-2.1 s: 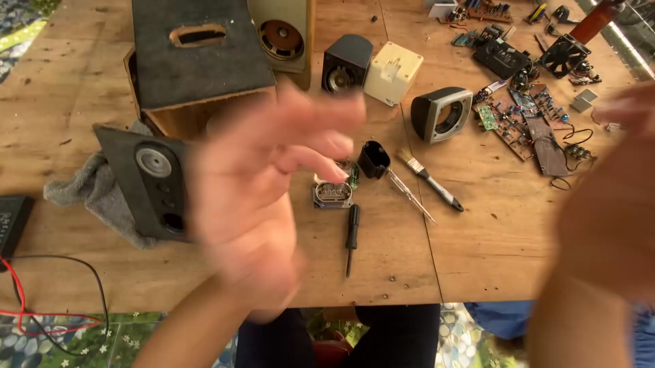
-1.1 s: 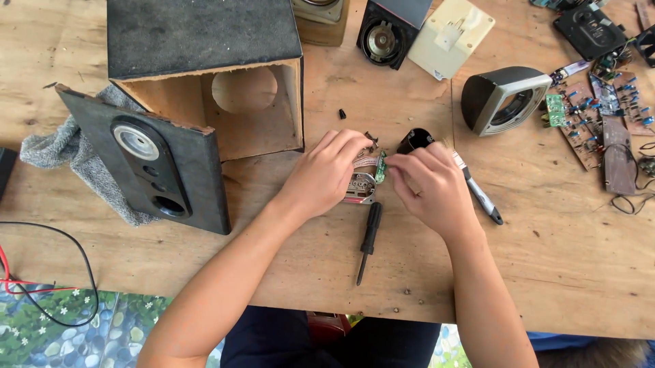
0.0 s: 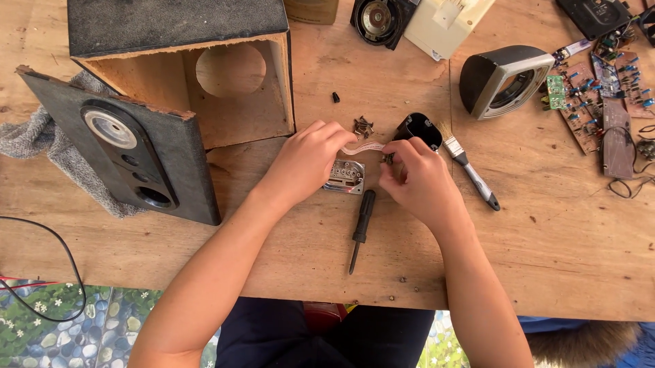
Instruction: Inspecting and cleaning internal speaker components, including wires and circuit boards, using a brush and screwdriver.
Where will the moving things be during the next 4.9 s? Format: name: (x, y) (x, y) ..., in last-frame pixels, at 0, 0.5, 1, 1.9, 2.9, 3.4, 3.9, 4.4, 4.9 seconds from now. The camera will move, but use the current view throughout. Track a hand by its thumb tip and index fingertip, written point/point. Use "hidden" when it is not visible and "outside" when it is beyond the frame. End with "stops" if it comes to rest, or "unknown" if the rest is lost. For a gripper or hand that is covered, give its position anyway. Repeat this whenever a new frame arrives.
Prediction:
small circuit board with white ribbon cable: (374, 149) (388, 146) (399, 151) (390, 162) (393, 155) (398, 162) (399, 162) (389, 162) (366, 162)
left hand: (332, 145)/(352, 141) (365, 144)/(369, 139) (366, 149)/(367, 152) (385, 179)/(377, 160) (375, 158)/(371, 158) (367, 155)/(362, 162) (368, 160)/(376, 161) (368, 149)/(374, 140) (356, 141)/(346, 143)
right hand: (385, 167)/(386, 152) (410, 142)/(412, 133) (423, 138)/(419, 128) (408, 143)/(398, 135) (397, 158)/(380, 170) (376, 164)/(378, 155) (389, 164)/(385, 163) (387, 162)/(385, 159) (373, 173)/(372, 168)

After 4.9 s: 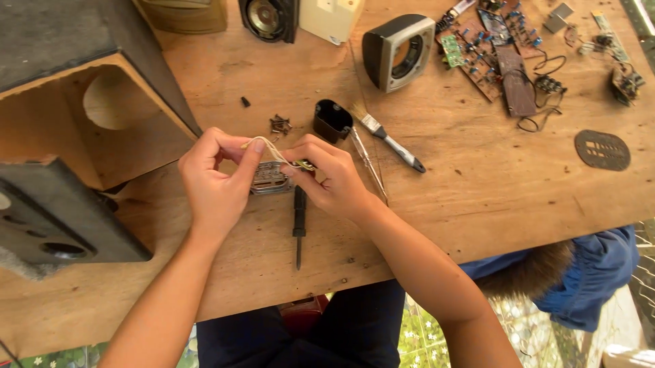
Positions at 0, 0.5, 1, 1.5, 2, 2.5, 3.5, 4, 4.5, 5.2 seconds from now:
small circuit board with white ribbon cable: (278, 155) (283, 149) (295, 147) (296, 146) (298, 141) (296, 143) (278, 149) (282, 150) (285, 146) (286, 143)
left hand: (262, 138)/(252, 143) (273, 148)/(265, 149) (269, 149)/(265, 147) (263, 144)/(263, 144) (286, 159)/(282, 167) (258, 144)/(259, 150) (267, 144)/(271, 140) (248, 136)/(258, 139) (280, 156)/(275, 146) (267, 147)/(271, 147)
right hand: (284, 165)/(283, 160) (285, 152)/(285, 150) (297, 148)/(293, 147) (299, 148)/(293, 147) (297, 140)/(291, 139) (298, 146)/(295, 148) (283, 158)/(287, 142) (298, 143)/(298, 143) (294, 147)/(295, 147) (292, 146)/(291, 145)

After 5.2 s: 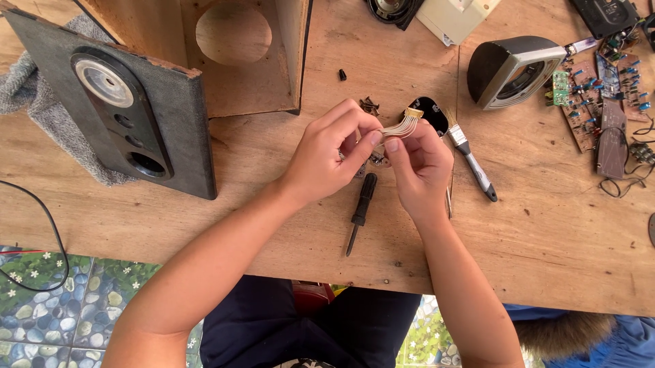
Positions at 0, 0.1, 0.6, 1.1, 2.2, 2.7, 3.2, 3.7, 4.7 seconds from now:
small circuit board with white ribbon cable: (393, 132) (392, 132) (389, 129) (379, 137) (366, 109) (337, 114) hidden hidden hidden
yellow plastic bag: hidden hidden hidden hidden hidden (393, 339) (383, 343) (374, 339) (430, 363)
left hand: (379, 130)/(382, 132) (378, 130)/(379, 133) (376, 128)/(379, 129) (383, 135)/(383, 138) (368, 115)/(370, 108) (343, 106)/(339, 97) unknown
right hand: (393, 136)/(389, 135) (390, 135)/(387, 135) (388, 138)/(388, 137) (397, 141)/(397, 144) (444, 142)/(443, 129) outside (370, 353)/(387, 342) (382, 350)/(383, 356) outside

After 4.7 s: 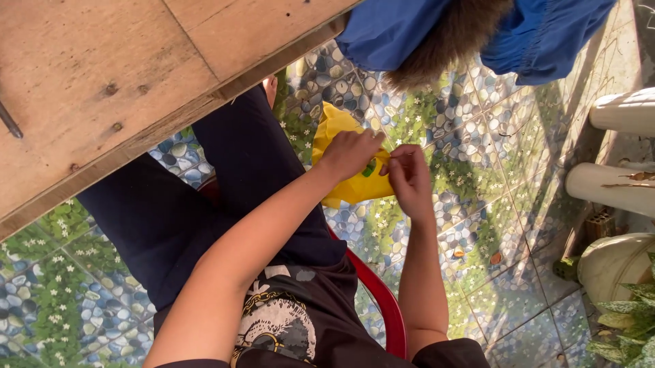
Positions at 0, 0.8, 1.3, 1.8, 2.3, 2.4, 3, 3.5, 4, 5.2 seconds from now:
yellow plastic bag: (346, 164) (353, 175) (349, 225) (353, 204) (340, 199) (336, 195) (321, 172) (125, 318) stops
long green foil packet: hidden hidden hidden hidden hidden hidden (418, 160) (385, 150) (354, 162) (358, 130)
left hand: (372, 157)/(374, 144) (429, 177)/(429, 189) (398, 178)/(408, 180) (382, 182)/(392, 187) (363, 168)/(364, 173) (362, 170)/(362, 175) (331, 175)/(333, 172) (355, 109)/(373, 105) (360, 130)/(365, 130) (352, 128)/(346, 139)
right hand: (390, 160)/(391, 154) (377, 130)/(364, 141) (341, 124)/(335, 127) (368, 193)/(367, 189) (344, 229)/(347, 228) (343, 233)/(347, 230) (413, 191)/(388, 195) (392, 176)/(366, 191) (393, 151)/(378, 139) (374, 119)/(370, 124)

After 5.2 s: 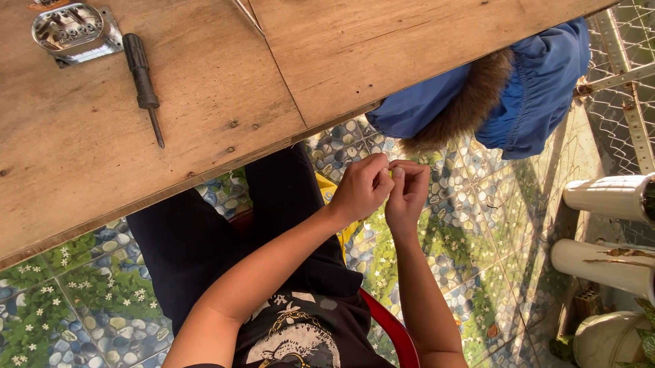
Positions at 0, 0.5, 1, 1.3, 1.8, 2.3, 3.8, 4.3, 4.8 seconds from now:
long green foil packet: (389, 175) (393, 179) (397, 177) (391, 171) (392, 166) (394, 168) (413, 178) (404, 193) (396, 199)
left hand: (384, 173)/(380, 181) (387, 204)/(384, 208) (390, 188)/(388, 185) (384, 178)/(386, 178) (383, 174)/(389, 180) (384, 177)/(385, 168) (390, 181)/(391, 160) (402, 196)/(408, 180) (387, 198)/(382, 190)
right hand: (401, 168)/(398, 171) (403, 163)/(402, 170) (419, 168)/(416, 173) (407, 176)/(404, 182) (390, 195)/(388, 199) (392, 178)/(375, 177) (393, 183)/(391, 188) (392, 187)/(390, 198) (382, 197)/(390, 200)

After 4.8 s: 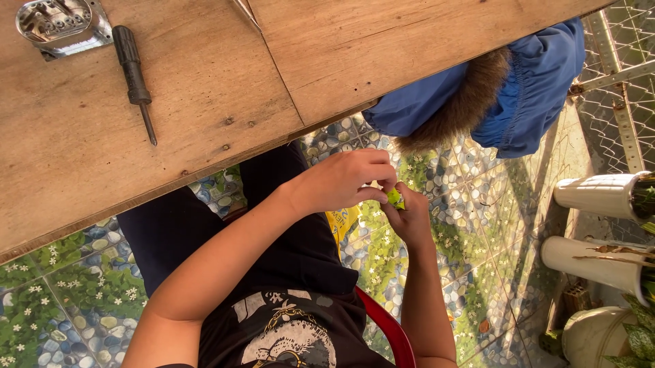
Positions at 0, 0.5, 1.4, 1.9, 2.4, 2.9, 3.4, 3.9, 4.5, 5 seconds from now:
left hand: (387, 197)/(382, 189) (389, 198)/(377, 195) (390, 187)/(387, 189) (374, 185)/(367, 189) (368, 183)/(370, 184) (376, 184)/(372, 188) (375, 185)/(372, 191) (374, 191)/(374, 191) stops
right hand: (380, 196)/(388, 198) (376, 198)/(376, 208) (382, 193)/(380, 203) (379, 193)/(386, 206) (376, 192)/(385, 205) (377, 193)/(379, 206) (378, 206)/(371, 213) (376, 207)/(377, 218) (383, 202)/(394, 215) (387, 202)/(395, 214)

